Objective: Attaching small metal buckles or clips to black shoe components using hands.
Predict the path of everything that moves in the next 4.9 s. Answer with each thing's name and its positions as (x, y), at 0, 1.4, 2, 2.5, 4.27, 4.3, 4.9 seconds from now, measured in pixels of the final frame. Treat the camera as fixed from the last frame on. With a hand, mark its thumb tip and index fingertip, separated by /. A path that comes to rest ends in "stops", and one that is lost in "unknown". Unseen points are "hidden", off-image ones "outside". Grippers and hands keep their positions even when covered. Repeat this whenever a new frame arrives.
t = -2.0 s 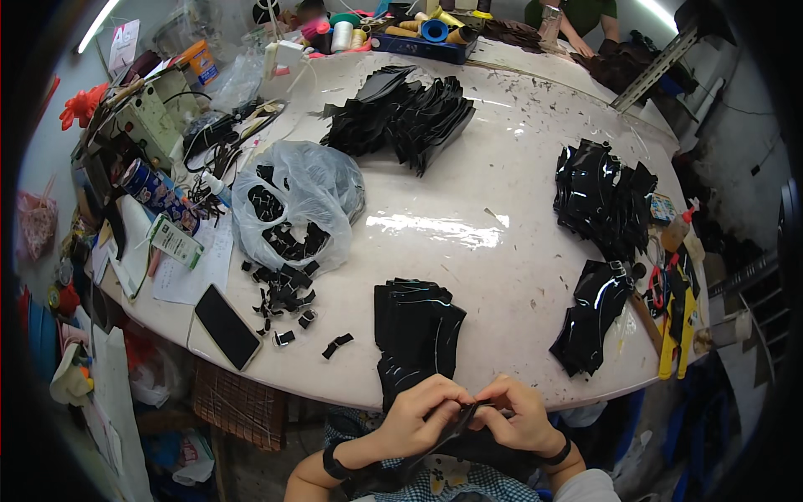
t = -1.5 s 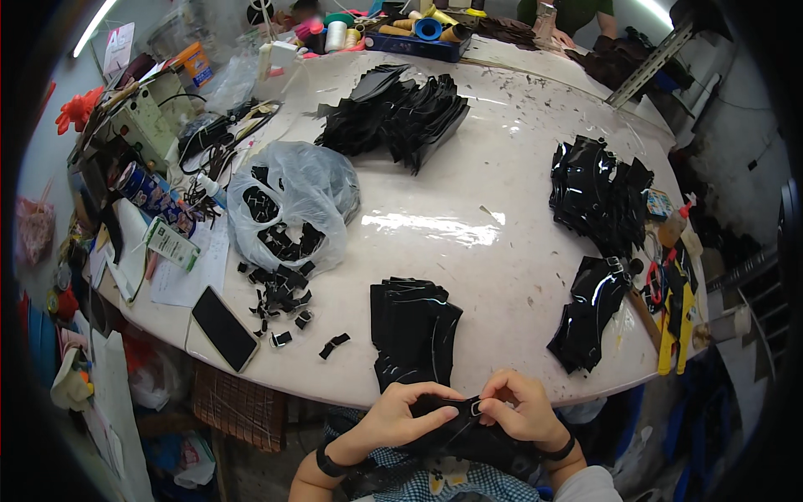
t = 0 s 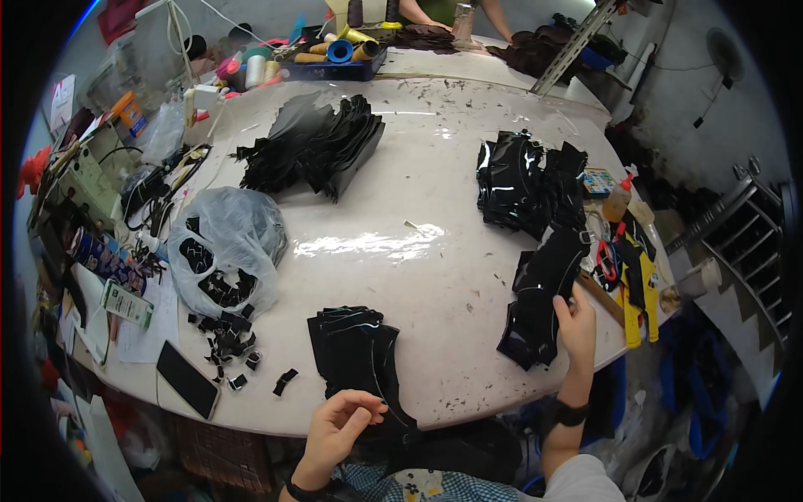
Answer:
black shoe upper piece: (545, 289) (531, 305) stops
black shoe upper piece: (361, 366) (361, 366) (361, 366) (361, 366) (387, 429) (387, 429) (388, 437)
metal buckle with black tab: (583, 235) (574, 252) stops
metal buckle with black tab: (285, 382) (378, 431) (415, 432) (415, 429) (418, 413) stops
left hand: (366, 409)/(376, 396) (364, 435)/(370, 435) (406, 448)/(406, 437) (408, 433)/(408, 426) (404, 425)/(398, 406) (403, 423)/(397, 405) (409, 432)/(401, 420)
right hand: (552, 305)/(560, 287) outside (415, 435)/(422, 443) (416, 437)/(422, 427) (419, 423)/(422, 414) (417, 421)/(420, 411) (418, 418)/(419, 408)

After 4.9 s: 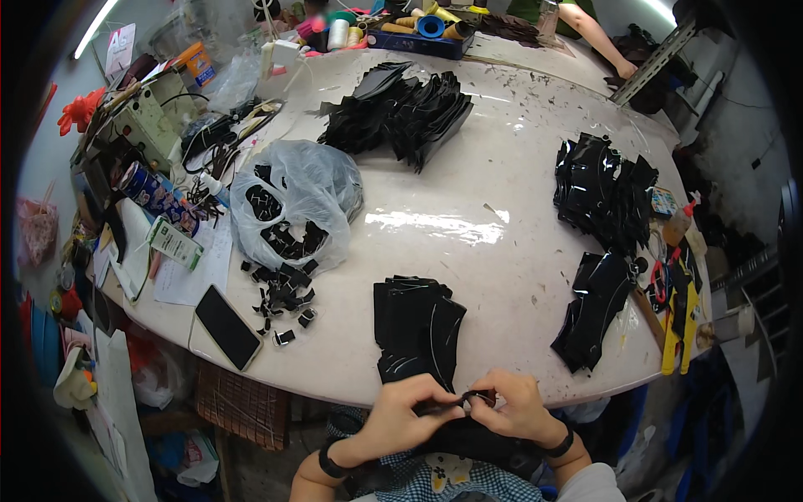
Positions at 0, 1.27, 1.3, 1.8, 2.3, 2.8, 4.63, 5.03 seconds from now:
black shoe upper piece: (437, 417) (429, 442) (429, 442) (442, 424) (450, 425) (467, 431) (595, 308) (595, 308)
metal buckle with black tab: (478, 397) (482, 397) (482, 397) (477, 402) (487, 404) (502, 407) (641, 264) (641, 264)
metal buckle with black tab: (285, 338) (285, 338) (285, 338) (285, 338) (285, 338) (285, 338) (345, 326) (393, 352)
left hand: (462, 414)/(456, 401) (458, 415)/(465, 390) (457, 418)/(465, 390) (453, 409)/(461, 388) (459, 413)/(469, 392) (466, 417)/(475, 397) (332, 329)/(336, 322) (379, 355)/(384, 347)
right hand: (471, 401)/(474, 391) (474, 408)/(477, 392) (473, 407)/(477, 391) (479, 399)/(489, 390) (490, 397)/(496, 394) (499, 403)/(502, 400) outside outside

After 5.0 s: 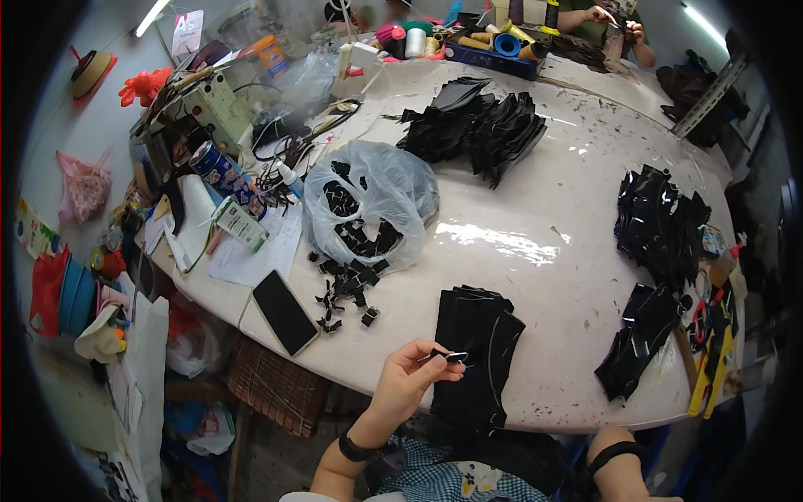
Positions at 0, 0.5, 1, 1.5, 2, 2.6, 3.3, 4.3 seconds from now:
black shoe upper piece: (478, 368) (478, 368) (478, 368) (478, 368) (478, 368) (478, 368) (478, 368) (479, 390)
metal buckle with black tab: (453, 356) (463, 371) (467, 371) (461, 381) (501, 425) (510, 409) (510, 399) (531, 411)
left hand: (438, 358)/(444, 352) (452, 377)/(458, 367) (456, 376)/(459, 367) (446, 389)/(445, 384) (485, 416)/(492, 422) (491, 420)/(502, 399) (498, 397)/(498, 392) (488, 361)/(490, 344)

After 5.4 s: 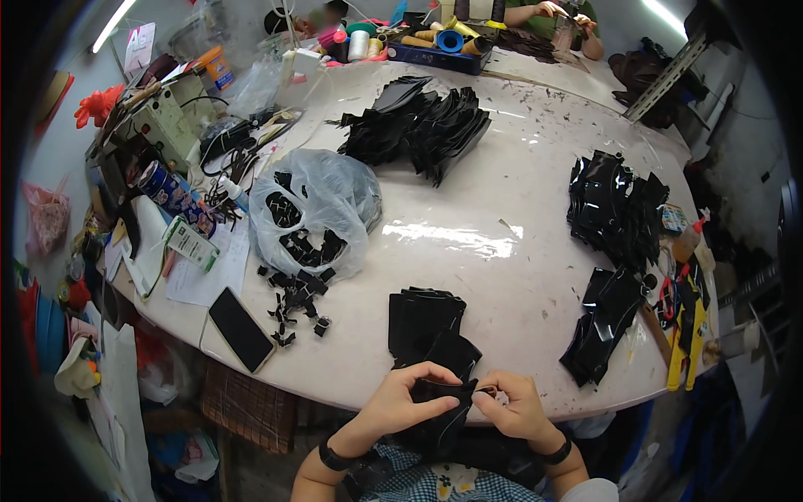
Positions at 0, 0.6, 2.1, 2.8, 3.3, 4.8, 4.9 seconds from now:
black shoe upper piece: (439, 414) (439, 409) (447, 440) (450, 420) (569, 345) (602, 323) (602, 323)
metal buckle with black tab: (483, 390) (474, 387) (486, 399) (488, 394) (613, 297) (647, 281) (647, 281)
metal buckle with black tab: (321, 326) (321, 326) (321, 326) (321, 326) (321, 326) (447, 393) (462, 401)
left hand: (455, 402)/(456, 383) (455, 402)/(451, 383) (468, 400)/(470, 391) (466, 408)/(471, 390) (442, 374)/(457, 365) (445, 400)/(433, 391) (459, 409)/(449, 398)
right hand: (474, 397)/(476, 394) (470, 389)/(478, 377) (483, 408)/(488, 396) (489, 392)/(494, 384) (571, 378)/(573, 370) (476, 413)/(484, 402) (468, 408)/(477, 395)

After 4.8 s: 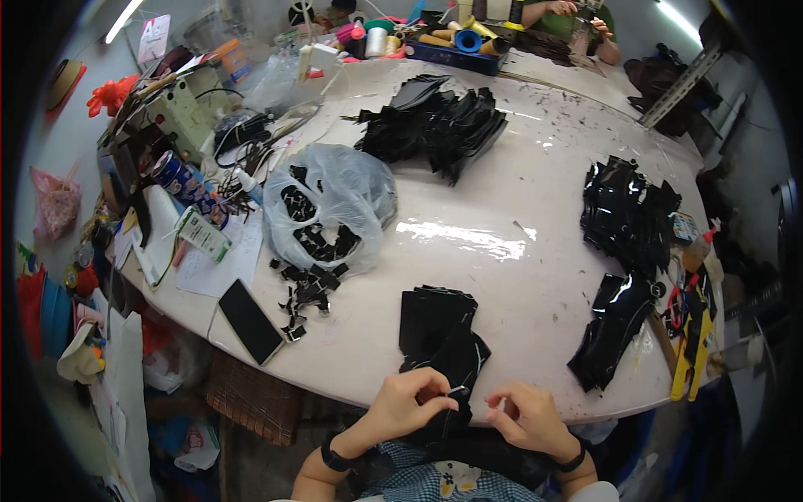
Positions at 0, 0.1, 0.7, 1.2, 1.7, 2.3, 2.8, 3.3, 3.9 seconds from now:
black shoe upper piece: (454, 361) (454, 361) (454, 361) (454, 361) (457, 404) (458, 423) (456, 417) (453, 429) (443, 452)
metal buckle with black tab: (457, 393) (471, 401) (488, 406) (506, 399) (512, 401) (497, 406) (491, 402) (493, 404) (498, 408)
left hand: (454, 400)/(443, 390) (468, 409)/(458, 398) (480, 411)/(480, 401) (478, 386)/(482, 376) (474, 385)/(469, 367) (467, 417)/(470, 393) (471, 412)/(465, 391) (474, 419)/(475, 408) (475, 413)/(482, 400)
right hand: (484, 414)/(492, 403) (477, 408)/(486, 396) (492, 405)/(501, 401) (502, 405)/(506, 400) (508, 407)/(514, 403) (487, 413)/(493, 407) (483, 403)/(492, 392) (486, 406)/(494, 394) (491, 414)/(499, 400)

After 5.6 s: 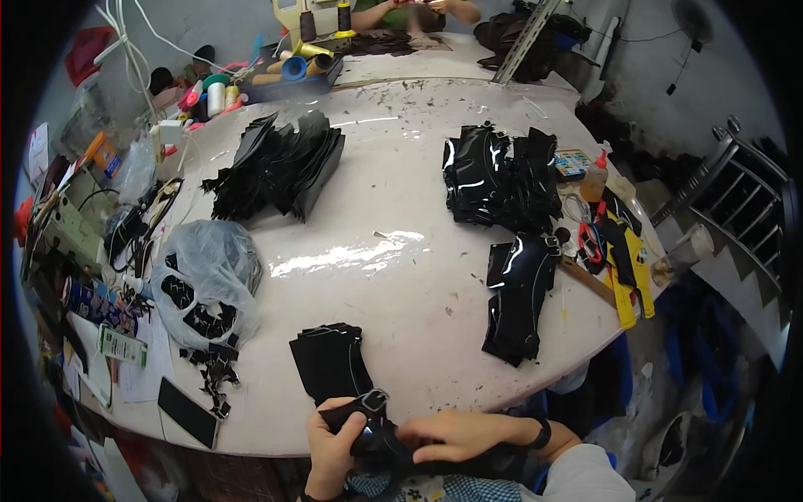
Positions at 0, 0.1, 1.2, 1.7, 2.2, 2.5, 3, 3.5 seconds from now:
black shoe upper piece: (376, 439) (379, 437) (510, 299) stops
handful of black-tabbed buckles: hidden hidden (233, 311) (223, 303) (212, 311) (228, 351) (240, 366) (260, 362)
left hand: (362, 415)/(357, 399) (360, 411)/(356, 394) (251, 284)/(234, 267) (229, 283)/(215, 263) (227, 309)/(206, 291) (244, 356)/(223, 333) (256, 376)/(210, 356) (275, 397)/(239, 380)
right hand: (419, 450)/(400, 427) (428, 452)/(410, 434) (562, 302)/(560, 297) (542, 324)/(540, 324) (520, 349)/(519, 346) (523, 359)/(523, 357) (508, 378)/(508, 376) (444, 392)/(444, 389)

